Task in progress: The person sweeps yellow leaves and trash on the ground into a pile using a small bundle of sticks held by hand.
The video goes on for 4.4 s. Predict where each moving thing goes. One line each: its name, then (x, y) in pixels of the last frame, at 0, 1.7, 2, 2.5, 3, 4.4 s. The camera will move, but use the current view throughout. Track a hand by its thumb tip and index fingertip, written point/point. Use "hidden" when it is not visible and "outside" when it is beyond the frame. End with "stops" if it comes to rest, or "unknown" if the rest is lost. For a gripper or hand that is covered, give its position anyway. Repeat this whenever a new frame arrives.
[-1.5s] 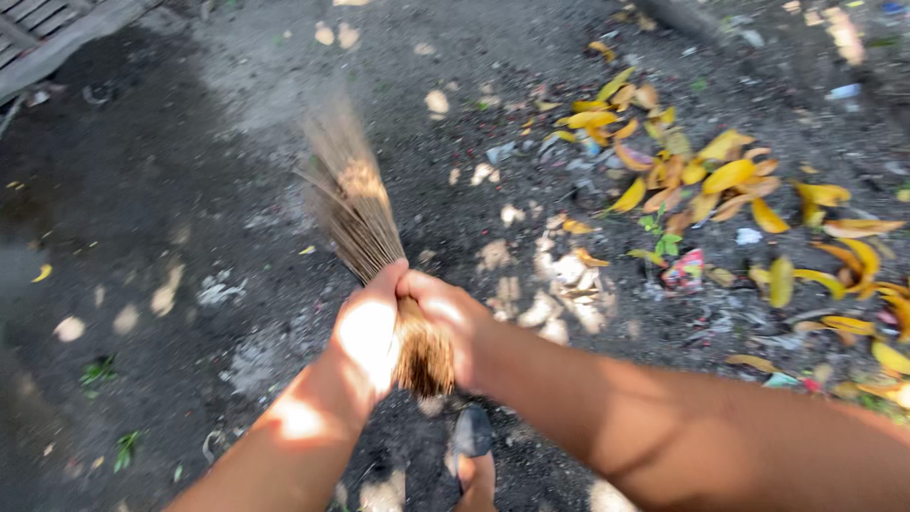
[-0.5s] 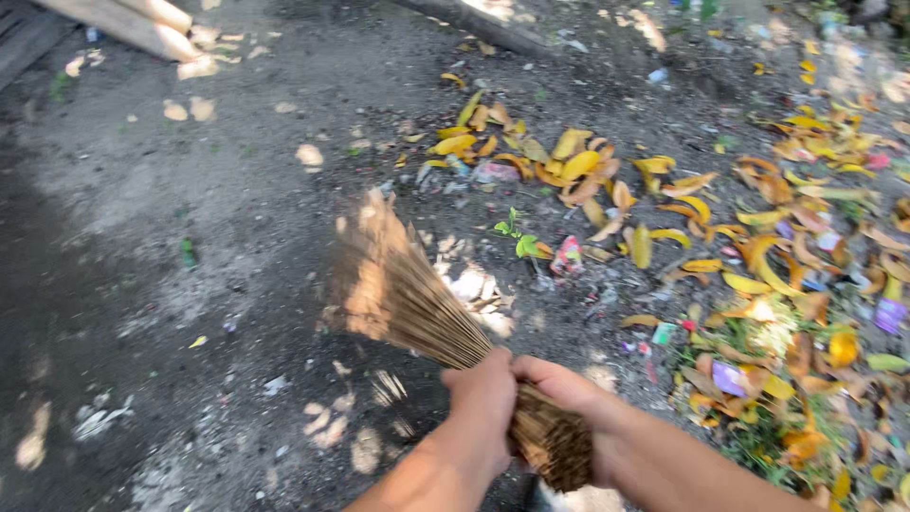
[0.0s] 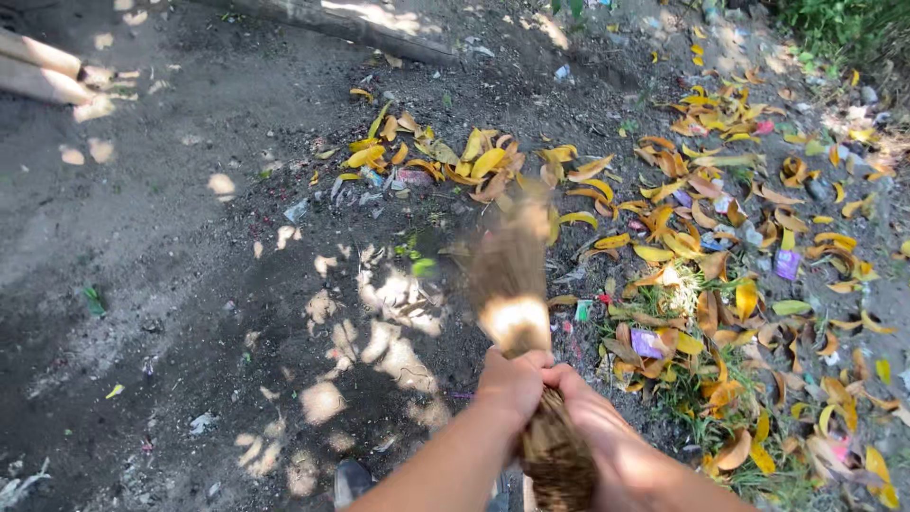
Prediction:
stick broom: (520, 334) (580, 231) (395, 99) (90, 85) (199, 181) (530, 153)
left hand: (558, 358)/(559, 362) (302, 219)/(312, 239) (347, 129)/(368, 210) (228, 17)/(254, 30) (260, 186)/(289, 204) (536, 171)/(537, 188)
right hand: (537, 389)/(518, 385) (507, 279)/(513, 297) (380, 152)/(374, 195) unknown

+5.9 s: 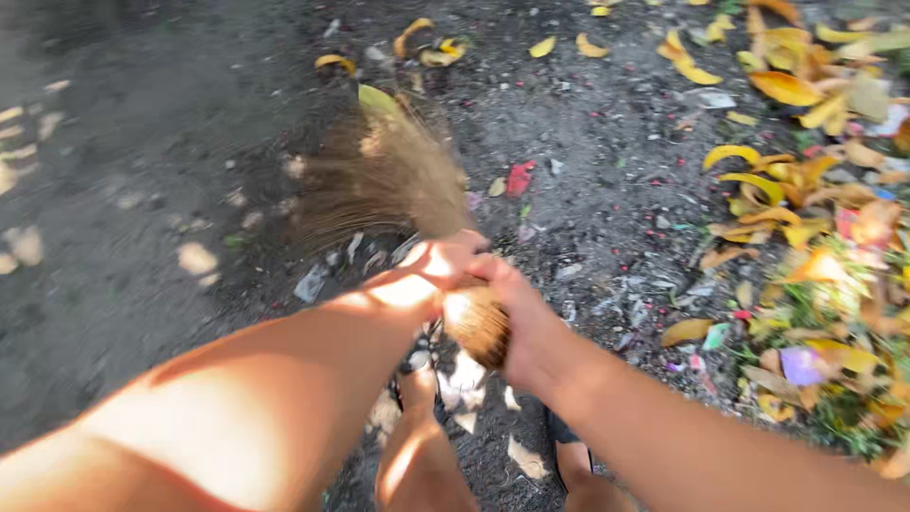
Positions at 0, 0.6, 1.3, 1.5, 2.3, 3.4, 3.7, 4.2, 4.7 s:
stick broom: (434, 213) (181, 128) (294, 131) (391, 143) (567, 146) (852, 288) outside outside outside
left hand: (495, 251)/(496, 266) (214, 173)/(240, 202) (335, 196)/(350, 210) (433, 179)/(434, 203) (581, 227)/(582, 250) outside/(853, 339) outside outside/(471, 13) outside
right hand: (470, 264)/(459, 268) (234, 210)/(216, 227) (293, 214)/(287, 221) (373, 189)/(364, 183) (558, 214)/(538, 215) outside/(893, 390) outside outside outside

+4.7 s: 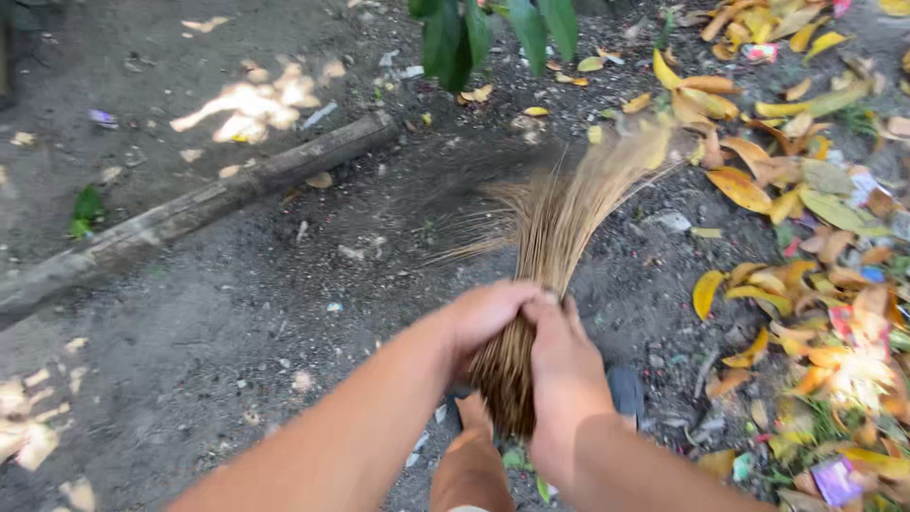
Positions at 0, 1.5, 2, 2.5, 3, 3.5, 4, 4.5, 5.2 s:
stick broom: (543, 270) (483, 198) (463, 219) (499, 237) (761, 147) outside outside outside hidden
left hand: (534, 298)/(543, 305) (516, 227)/(518, 240) (486, 227)/(499, 239) (542, 283)/(513, 269) (749, 194)/(724, 189) outside outside outside outside
right hand: (550, 321)/(546, 313) (517, 219)/(502, 226) (508, 225)/(491, 242) (563, 269)/(542, 262) (778, 207)/(747, 205) outside/(895, 165) outside unknown

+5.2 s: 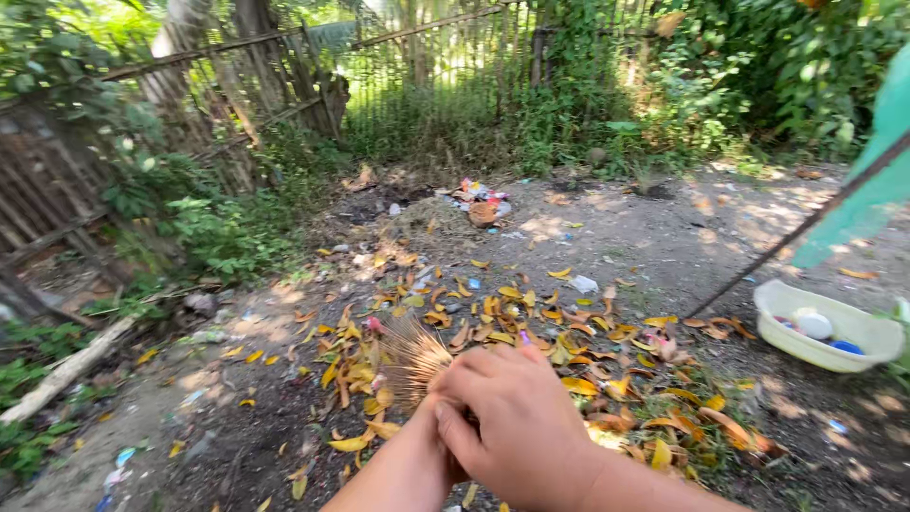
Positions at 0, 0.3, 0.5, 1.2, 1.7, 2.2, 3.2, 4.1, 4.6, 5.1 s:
stick broom: (424, 367) (484, 370) (523, 374) (663, 505) outside (596, 452) outside outside (628, 478) (573, 466)
left hand: (517, 414)/(537, 434) (566, 413)/(583, 432) (574, 411)/(590, 429) (556, 409)/(560, 421) (504, 419)/(506, 434) (614, 493)/outside outside outside (595, 494)/outside (531, 442)/(524, 444)
right hand: (442, 413)/(444, 397) (533, 402)/(527, 391) (560, 427)/(553, 401) outside outside (575, 480)/(552, 486) outside outside outside (544, 492)/(550, 508)

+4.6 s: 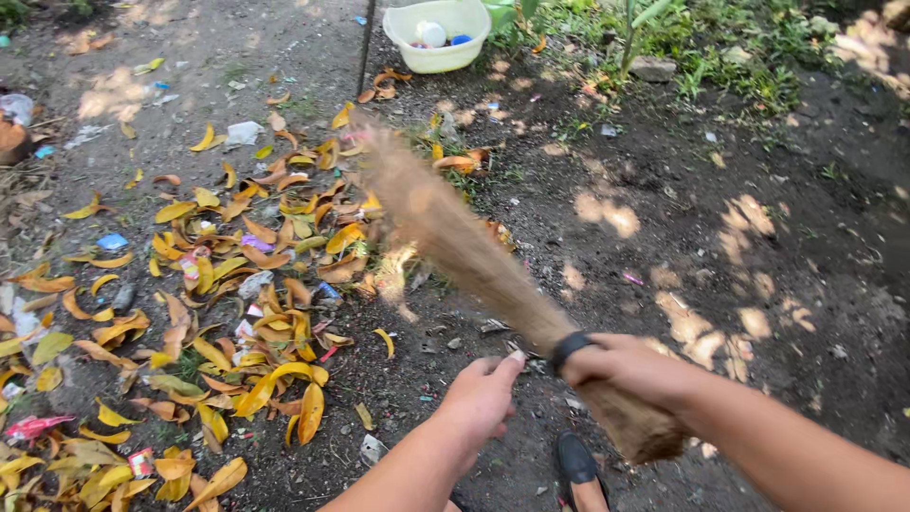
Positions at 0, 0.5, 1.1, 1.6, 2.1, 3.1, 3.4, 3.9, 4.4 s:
stick broom: (519, 302) (451, 334) (566, 208) (402, 203) (544, 199) (466, 129) (348, 75) (518, 84) (519, 60)
left hand: (517, 350)/(512, 363) (409, 368)/(396, 371) (456, 264)/(453, 268) (456, 195)/(487, 205) (519, 204)/(530, 207) (450, 154)/(472, 165) (371, 74)/(393, 86) (512, 82)/(522, 89) (546, 39)/(545, 64)
right hand: (569, 372)/(567, 375) (458, 387)/(470, 388) (564, 240)/(565, 260) (470, 225)/(472, 238) (521, 182)/(520, 202) (448, 124)/(452, 143) (394, 84)/(397, 101) (501, 68)/(502, 89) (548, 80)/(556, 90)

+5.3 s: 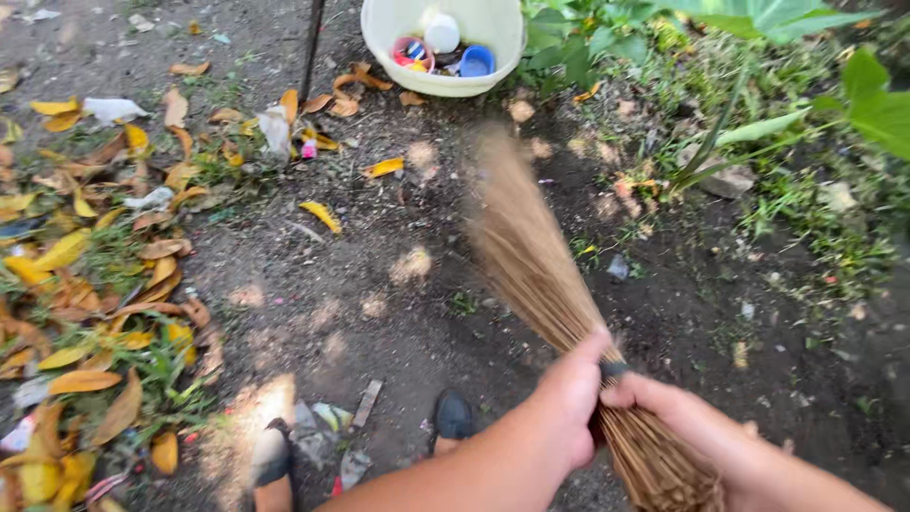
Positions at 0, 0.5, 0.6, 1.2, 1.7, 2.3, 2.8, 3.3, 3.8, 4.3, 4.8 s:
stick broom: (576, 327) (329, 245) (350, 231) (287, 161) (461, 93) (348, 55) (353, 74) (450, 65) (184, 54) (596, 160) (554, 149)
left hand: (599, 333)/(615, 349) (342, 241)/(387, 241) (378, 223)/(422, 238) (276, 156)/(318, 166) (492, 73)/(518, 84) (380, 31)/(410, 50) (327, 60)/(360, 65) (471, 48)/(500, 68) (238, 53)/(272, 82) (440, 116)/(449, 148) (510, 181)/(507, 205)
right hand: (609, 391)/(597, 425) (363, 269)/(370, 293) (414, 259)/(413, 290) (273, 179)/(279, 208) (430, 92)/(436, 121) (421, 38)/(432, 59) (324, 51)/(343, 85) (430, 53)/(444, 78) (282, 94)/(289, 103) (647, 198)/(650, 212) (595, 191)/(610, 162)

